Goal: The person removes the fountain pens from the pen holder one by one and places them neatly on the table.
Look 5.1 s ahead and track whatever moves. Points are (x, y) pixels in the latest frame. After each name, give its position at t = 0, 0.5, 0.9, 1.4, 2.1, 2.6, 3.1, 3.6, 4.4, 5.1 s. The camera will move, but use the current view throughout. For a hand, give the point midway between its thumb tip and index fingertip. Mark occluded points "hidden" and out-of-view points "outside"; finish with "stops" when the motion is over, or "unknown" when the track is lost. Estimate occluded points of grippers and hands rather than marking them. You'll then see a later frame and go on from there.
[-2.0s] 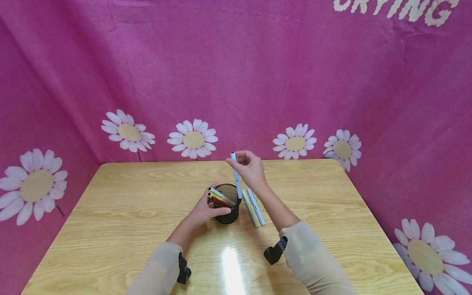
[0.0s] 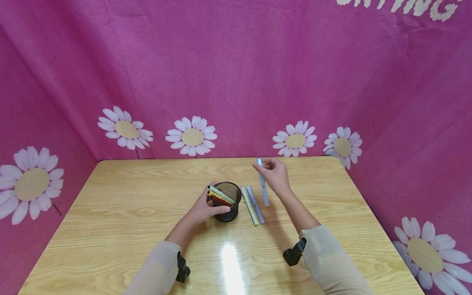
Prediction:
light blue fountain pen: (263, 183) (270, 189) (273, 194) (271, 199) (269, 200) (268, 200) (266, 201) (265, 203) stops
right hand: (259, 163) (265, 169) (268, 174) (267, 178) (266, 179) (264, 180) (263, 181) (260, 184) stops

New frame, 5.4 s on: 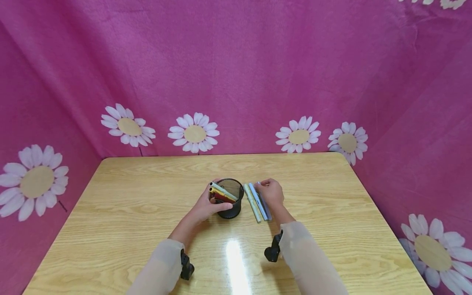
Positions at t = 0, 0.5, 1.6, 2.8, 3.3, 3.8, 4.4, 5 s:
right hand: (260, 183) (263, 182) (266, 179) (250, 177) (239, 182) (229, 189) (222, 194) (220, 196)

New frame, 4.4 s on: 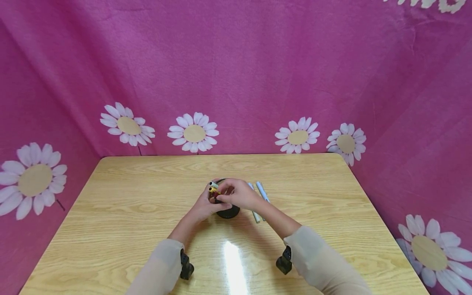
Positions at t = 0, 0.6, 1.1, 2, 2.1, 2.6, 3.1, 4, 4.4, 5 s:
dark red fountain pen: (215, 195) (216, 195) (218, 195) (222, 188) (223, 186) (230, 185) (234, 174) (243, 173) (250, 172) (261, 174)
right hand: (221, 194) (219, 196) (219, 196) (222, 189) (223, 187) (230, 172) (237, 158) (245, 153) (251, 153) (260, 157)

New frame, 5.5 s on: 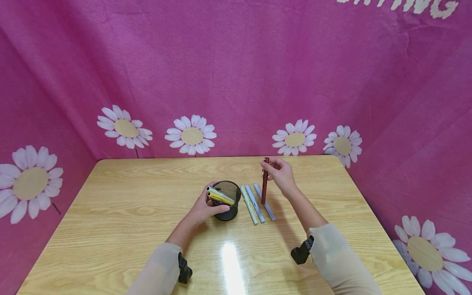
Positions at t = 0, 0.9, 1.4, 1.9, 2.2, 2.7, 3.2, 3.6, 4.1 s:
dark red fountain pen: (265, 180) (274, 188) (278, 192) (279, 194) (279, 195) (277, 196) (276, 198) (274, 198) (272, 199)
right hand: (264, 162) (275, 170) (279, 173) (279, 176) (278, 177) (275, 178) (272, 180) (270, 182) (267, 183)

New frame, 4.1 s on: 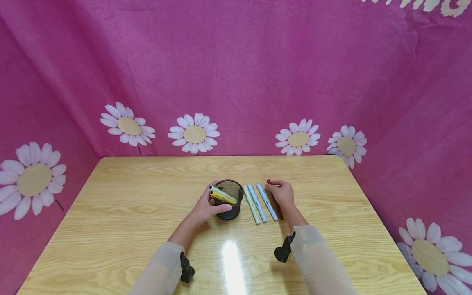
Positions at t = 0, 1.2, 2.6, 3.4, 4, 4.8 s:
right hand: (270, 182) (268, 184) (265, 175) (249, 176) (234, 187) (222, 193)

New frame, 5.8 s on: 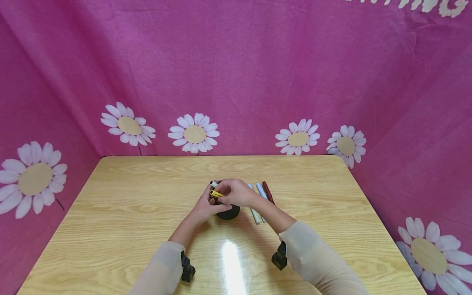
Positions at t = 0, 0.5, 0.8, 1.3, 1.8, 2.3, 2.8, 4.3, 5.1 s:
yellow fountain pen: (218, 194) (218, 195) (218, 197) (219, 197) (219, 196) (219, 196) (219, 195) (230, 185) (234, 175)
right hand: (221, 194) (221, 196) (222, 196) (222, 196) (222, 196) (223, 197) (223, 195) (229, 175) (233, 164)

